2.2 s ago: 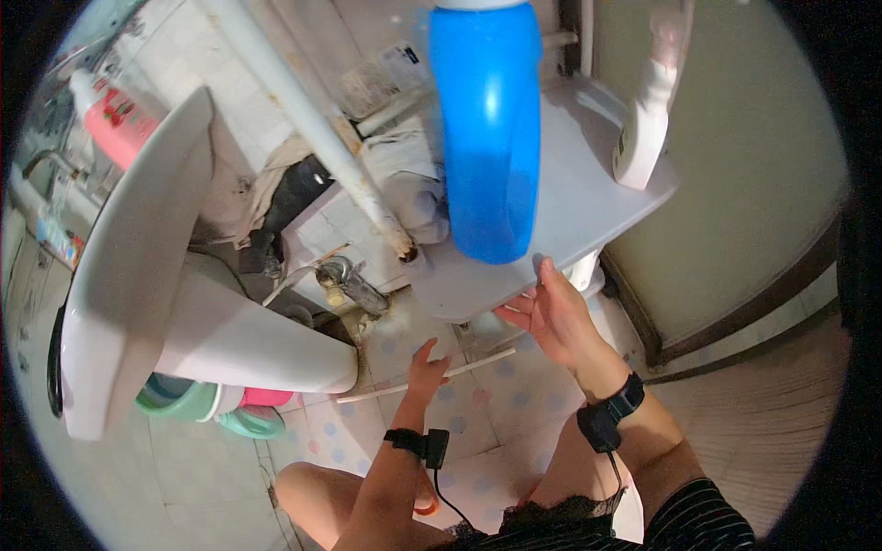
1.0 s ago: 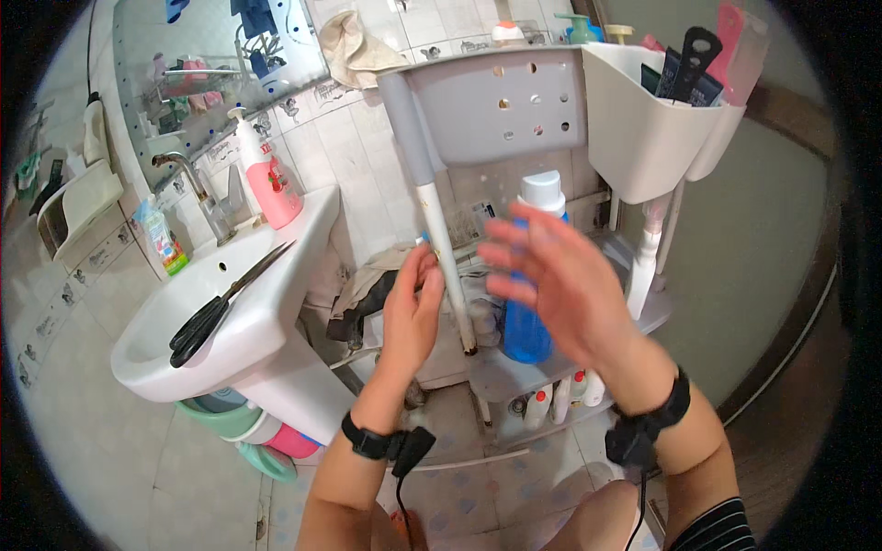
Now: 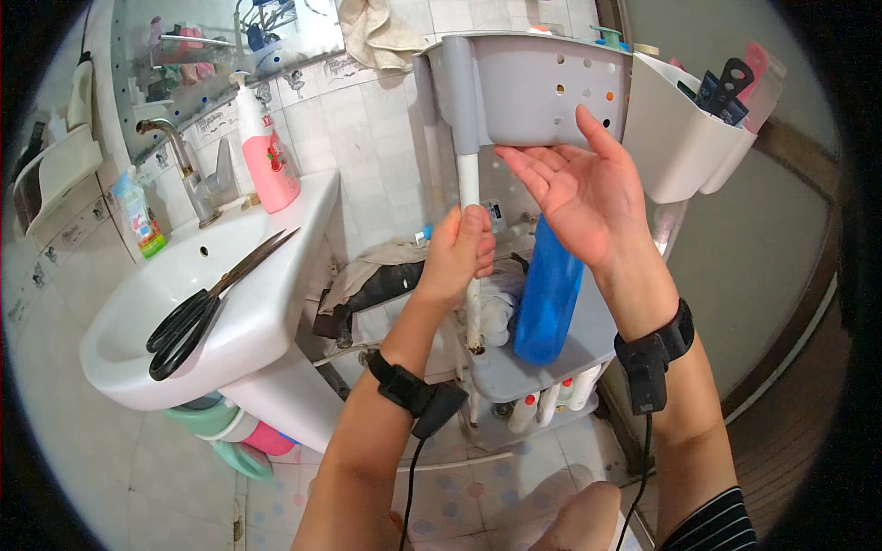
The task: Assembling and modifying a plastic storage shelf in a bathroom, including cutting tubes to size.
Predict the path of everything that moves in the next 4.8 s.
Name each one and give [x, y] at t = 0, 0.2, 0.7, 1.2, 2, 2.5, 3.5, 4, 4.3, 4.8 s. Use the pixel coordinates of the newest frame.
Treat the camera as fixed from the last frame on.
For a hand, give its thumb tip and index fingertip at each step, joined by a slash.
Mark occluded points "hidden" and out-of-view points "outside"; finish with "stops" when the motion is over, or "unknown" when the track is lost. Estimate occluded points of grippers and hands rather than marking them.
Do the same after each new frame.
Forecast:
right hand: [585, 110]/[524, 129] [584, 109]/[522, 125] [581, 102]/[521, 112] [594, 103]/[526, 119] [600, 99]/[526, 116] [600, 100]/[526, 117] [605, 105]/[529, 118] [606, 97]/[529, 107] [608, 104]/[531, 113] [609, 103]/[532, 116]

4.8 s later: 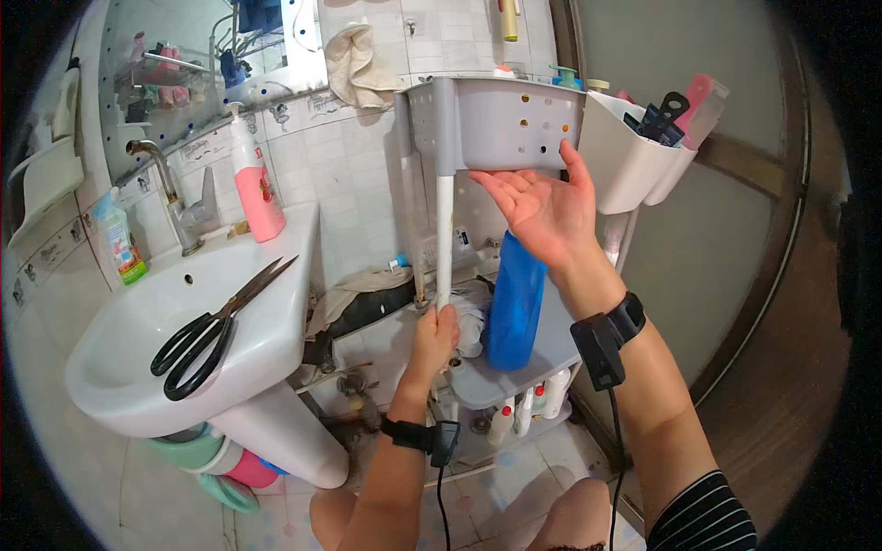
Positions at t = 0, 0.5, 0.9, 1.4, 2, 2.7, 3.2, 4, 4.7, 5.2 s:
white tube with rusty end: [444, 269] [451, 271] [447, 274] [399, 328] [410, 315] [405, 319] [428, 341] [550, 444] [556, 458] [578, 426]
long clean white tube: [441, 481] [441, 481] [441, 481] [441, 481] [441, 481] [441, 481] [441, 481] [417, 477] [452, 482] [544, 421]
left hand: [450, 304]/[456, 321] [454, 307]/[452, 319] [452, 318]/[452, 332] [406, 375]/[403, 392] [413, 369]/[415, 388] [411, 371]/[418, 388] [430, 400]/[443, 407] [424, 474]/[423, 470] [433, 493]/[437, 488] [504, 463]/[509, 449]
right hand: [567, 142]/[500, 154] [569, 140]/[502, 155] [564, 138]/[496, 153] [570, 153]/[501, 163] [552, 159]/[506, 174] [551, 177]/[520, 193] [507, 327]/[492, 310] [542, 457]/[539, 450] [552, 464]/[546, 459] [581, 417]/[569, 410]

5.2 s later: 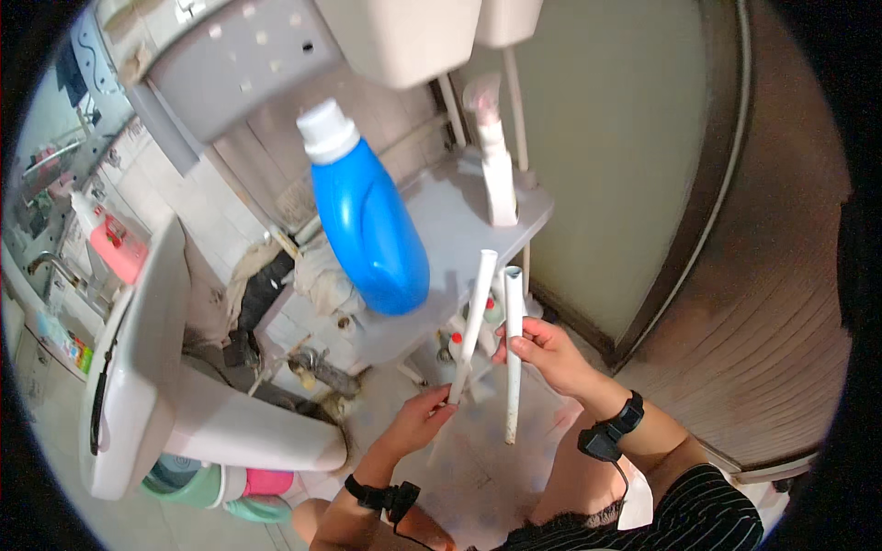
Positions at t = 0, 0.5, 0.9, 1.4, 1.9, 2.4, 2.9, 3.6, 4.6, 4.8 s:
white tube with rusty end: [514, 354] [519, 327] [494, 332] [494, 334] [515, 329] [523, 305] [541, 292] [547, 285] stops
long clean white tube: [463, 361] [492, 343] [479, 348] [480, 346] [498, 341] [507, 318] [525, 319] [530, 315] stops
left hand: [454, 410]/[456, 392] [486, 396]/[489, 374] [478, 400]/[478, 375] [480, 388]/[480, 368] [494, 383]/[495, 364] [503, 361]/[506, 345] [518, 348]/[522, 325] [523, 342]/[527, 319] [526, 357]/[529, 336] [529, 349]/[532, 330]
right hand: [512, 344]/[497, 336] [516, 311]/[497, 298] [489, 324]/[473, 309] [488, 331]/[471, 317] [509, 322]/[491, 305] [522, 282]/[502, 273] [542, 250]/[522, 243] [548, 240]/[530, 229] [549, 237]/[532, 229] [543, 229]/[527, 224]

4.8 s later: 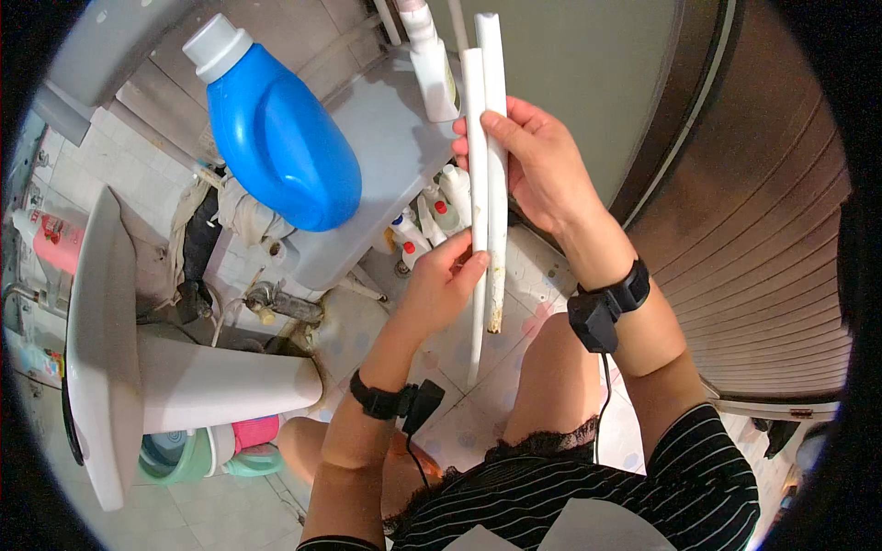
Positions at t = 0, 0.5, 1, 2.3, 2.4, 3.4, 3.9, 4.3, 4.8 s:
white tube with rusty end: [498, 175] [481, 154] [478, 122] [416, 119] [417, 121] [478, 210] [472, 195] stops
long clean white tube: [480, 220] [465, 198] [463, 187] [410, 191] [410, 193] [468, 246] [462, 230] [458, 236] [478, 240]
left hand: [485, 257]/[487, 235] [491, 234]/[502, 227] [463, 237]/[478, 223] [396, 297]/[419, 279] [400, 298]/[422, 280] [444, 321]/[455, 314] [433, 319]/[446, 310] stops
right hand: [486, 114]/[467, 110] [474, 112]/[449, 103] [454, 141]/[438, 142] [392, 70]/[380, 83] [395, 68]/[381, 80] [467, 205]/[458, 199] [461, 187]/[448, 188] [466, 177]/[449, 182] unknown

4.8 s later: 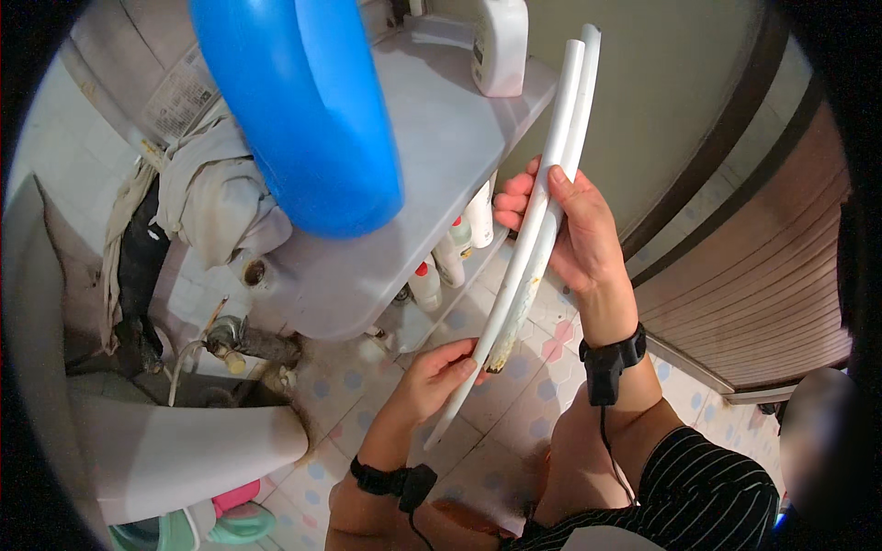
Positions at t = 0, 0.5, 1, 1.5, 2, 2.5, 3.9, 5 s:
white tube with rusty end: [558, 201] [559, 199] [564, 197] [567, 202] [566, 205] [567, 201] [591, 207] [582, 205]
long clean white tube: [522, 255] [517, 254] [520, 252] [524, 259] [525, 263] [526, 256] [540, 266] [541, 260]
left hand: [471, 364]/[486, 347] [473, 364]/[487, 356] [473, 365]/[487, 357] [476, 365]/[489, 358] [472, 364]/[488, 353] [473, 361]/[489, 353] [422, 348]/[433, 340] [483, 356]/[493, 338]

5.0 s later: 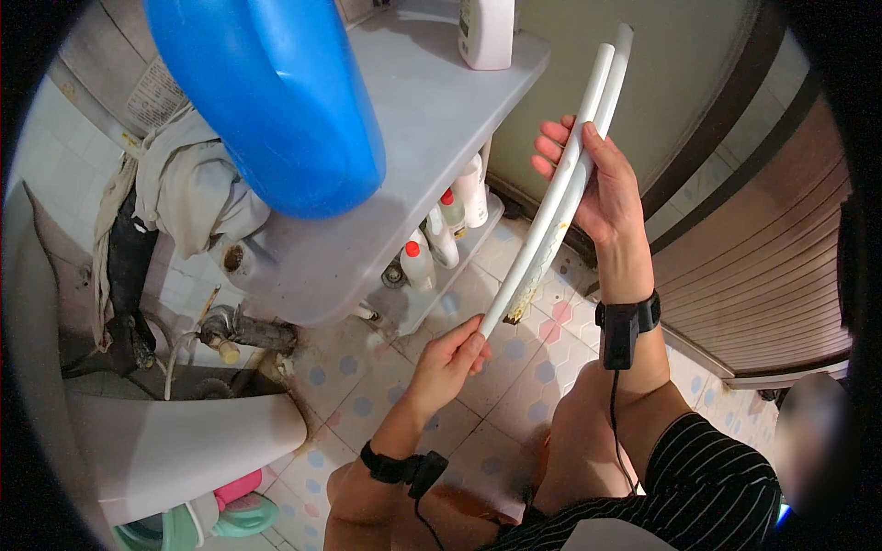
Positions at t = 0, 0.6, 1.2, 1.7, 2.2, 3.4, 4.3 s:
white tube with rusty end: [580, 179] [577, 182] [564, 187] [554, 185] [557, 195] [492, 335] hidden
long clean white tube: [537, 237] [531, 244] [521, 249] [514, 248] [477, 256] [425, 335] [368, 423]
left hand: [480, 338]/[490, 318] [450, 320]/[481, 315] [466, 332]/[477, 318] [479, 337]/[492, 332] [447, 330]/[467, 333] [413, 354]/[406, 341] [416, 435]/[405, 423]
right hand: [592, 123]/[563, 121] [585, 124]/[558, 123] [575, 128]/[547, 127] [552, 140]/[526, 142] [564, 141]/[533, 140] [487, 364]/[486, 349] [428, 417]/[415, 391]

